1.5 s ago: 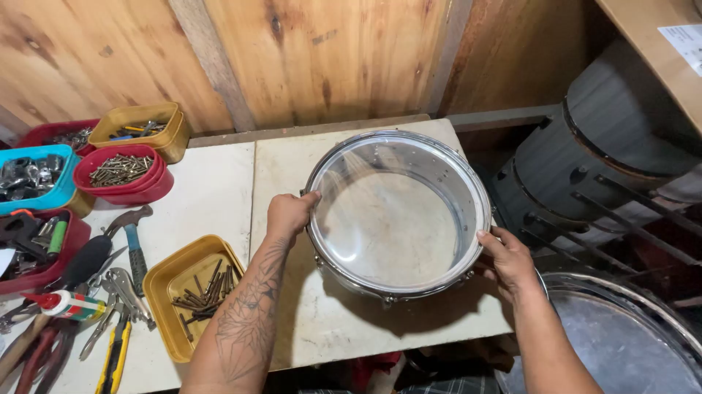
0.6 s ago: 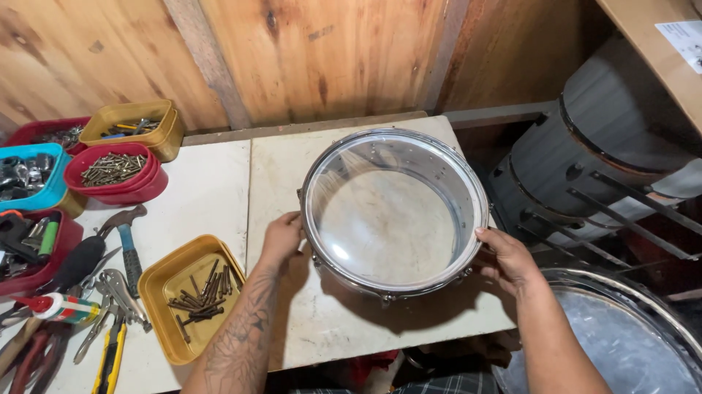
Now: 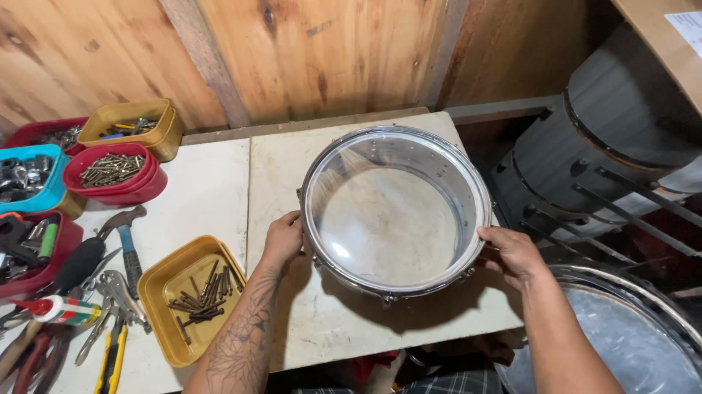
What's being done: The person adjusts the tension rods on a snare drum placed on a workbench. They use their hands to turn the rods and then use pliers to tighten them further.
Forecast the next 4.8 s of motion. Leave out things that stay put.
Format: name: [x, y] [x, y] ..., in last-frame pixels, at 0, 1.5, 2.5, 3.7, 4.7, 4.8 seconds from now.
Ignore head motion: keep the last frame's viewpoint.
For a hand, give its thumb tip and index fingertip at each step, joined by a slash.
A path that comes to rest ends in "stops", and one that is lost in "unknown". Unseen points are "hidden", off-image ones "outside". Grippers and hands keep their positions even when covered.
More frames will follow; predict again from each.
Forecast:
left hand: [305, 215]/[307, 214] [315, 224]/[314, 229] [314, 222]/[308, 225] [316, 220]/[306, 224] [304, 234]/[298, 248] [313, 257]/[314, 277]
right hand: [470, 228]/[475, 229] [476, 227]/[489, 217] [467, 227]/[466, 228] [470, 220]/[474, 202] [488, 175]/[486, 173] [481, 176]/[479, 172]

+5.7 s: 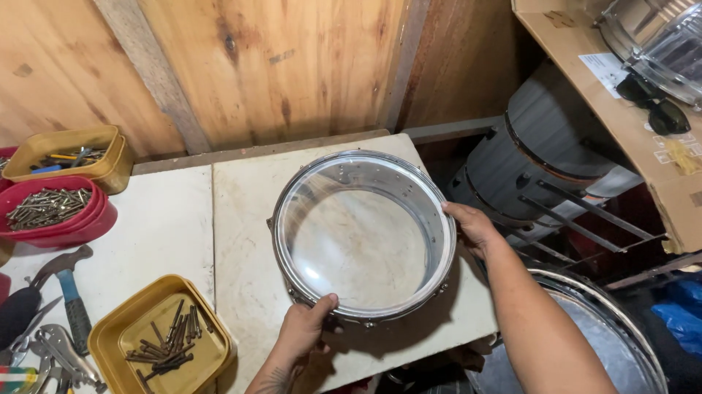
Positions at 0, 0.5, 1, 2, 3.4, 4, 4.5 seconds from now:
small metal drum key: hidden hidden hidden hidden hidden [305, 349] [459, 217]
left hand: [336, 295]/[340, 318] [338, 293]/[343, 304] [337, 299]/[338, 298] [337, 296]/[347, 305] [338, 297]/[345, 326] [302, 356]/[320, 345] [456, 218]/[460, 216]
right hand: [442, 206]/[438, 205] [442, 213]/[428, 220] [440, 215]/[426, 211] [439, 255]/[430, 247] [440, 256]/[425, 254] [438, 256]/[424, 255] [433, 254]/[426, 261]

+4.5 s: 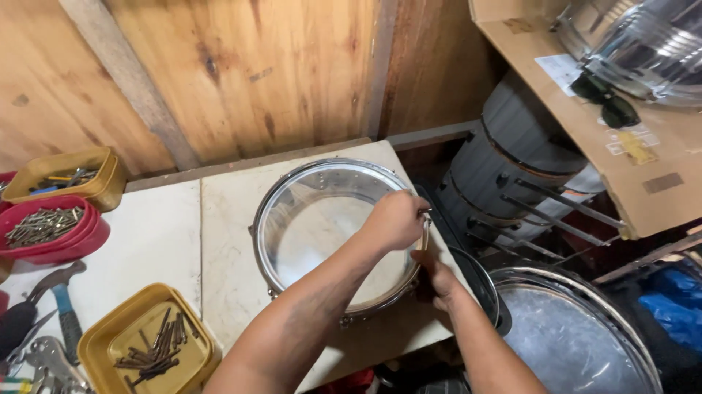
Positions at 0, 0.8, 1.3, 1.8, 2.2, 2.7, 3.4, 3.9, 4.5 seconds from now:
left hand: [422, 216]/[427, 214] [435, 209]/[437, 216] [448, 212]/[434, 199] [442, 211]/[433, 201] [441, 214]/[439, 210] [444, 213]/[431, 205] [442, 206]/[432, 205] [321, 210]/[315, 191] [260, 248]/[248, 249]
right hand: [407, 252]/[403, 260] [407, 252]/[401, 262] [407, 253]/[402, 260] [405, 255]/[400, 263] [404, 253]/[401, 263] [407, 253]/[410, 263] [417, 257]/[423, 265] [456, 223]/[452, 214] [432, 205]/[434, 203]

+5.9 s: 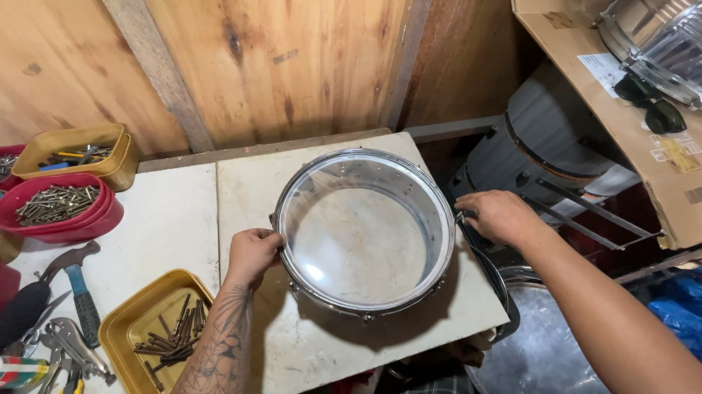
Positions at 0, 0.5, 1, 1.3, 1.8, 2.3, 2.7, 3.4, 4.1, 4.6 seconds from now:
right hand: [466, 218]/[457, 207] [466, 222]/[458, 207] [464, 222]/[464, 208] [451, 206]/[464, 214] [456, 216]/[468, 216] [452, 223]/[470, 221] [474, 218]/[465, 203] [468, 214]/[466, 209] [471, 220]/[463, 206] [457, 210]/[465, 222]

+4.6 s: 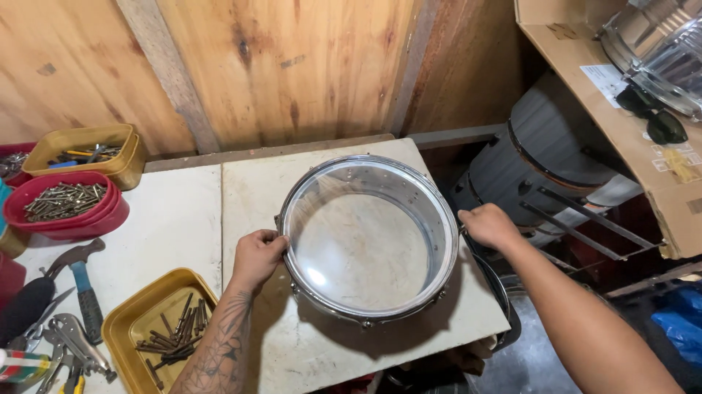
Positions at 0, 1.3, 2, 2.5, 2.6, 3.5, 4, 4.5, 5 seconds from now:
small metal drum key: [463, 228] [472, 205] [458, 291] [446, 284] [446, 285] [449, 285] [447, 286] [448, 270] [448, 273]
right hand: [459, 215]/[466, 227] [468, 210]/[474, 211] [451, 293]/[442, 290] [444, 293]/[446, 276] [444, 295]/[443, 270] [475, 301]/[445, 266] [472, 307]/[442, 274] [439, 276]/[437, 265] [441, 282]/[441, 269]

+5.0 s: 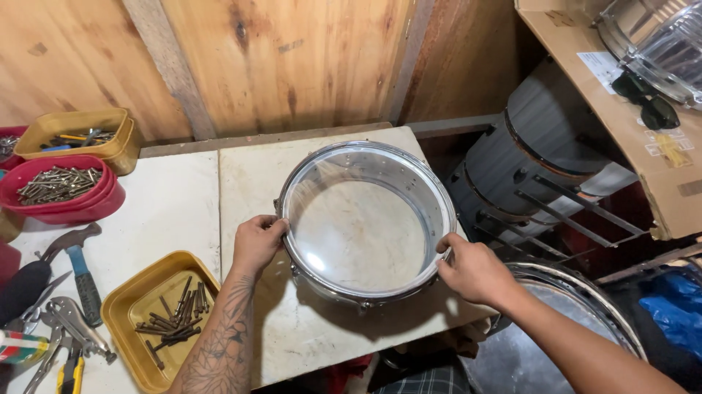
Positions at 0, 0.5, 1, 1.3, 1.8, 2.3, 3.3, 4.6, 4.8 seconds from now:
chrome snare drum with clear head: [367, 221] [367, 222] [366, 222] [367, 222] [368, 223] [368, 223] [365, 235] [356, 217] [354, 216]
small metal drum key: [445, 255] [444, 264] [444, 260] [444, 259] [444, 255] [442, 268] [453, 322] [449, 216] [442, 245]
left hand: [289, 222]/[282, 223] [288, 223]/[281, 223] [287, 221]/[280, 222] [288, 221]/[280, 222] [287, 222]/[280, 222] [289, 223]/[281, 224] [282, 249]/[281, 253] [341, 278]/[328, 309] [341, 278]/[329, 309]
right hand: [439, 263]/[439, 252] [442, 277]/[438, 255] [458, 284]/[442, 275] [450, 291]/[442, 276] [433, 266]/[434, 254] [437, 278]/[441, 265] [457, 318]/[450, 314] [454, 217]/[451, 212] [447, 247]/[440, 239]

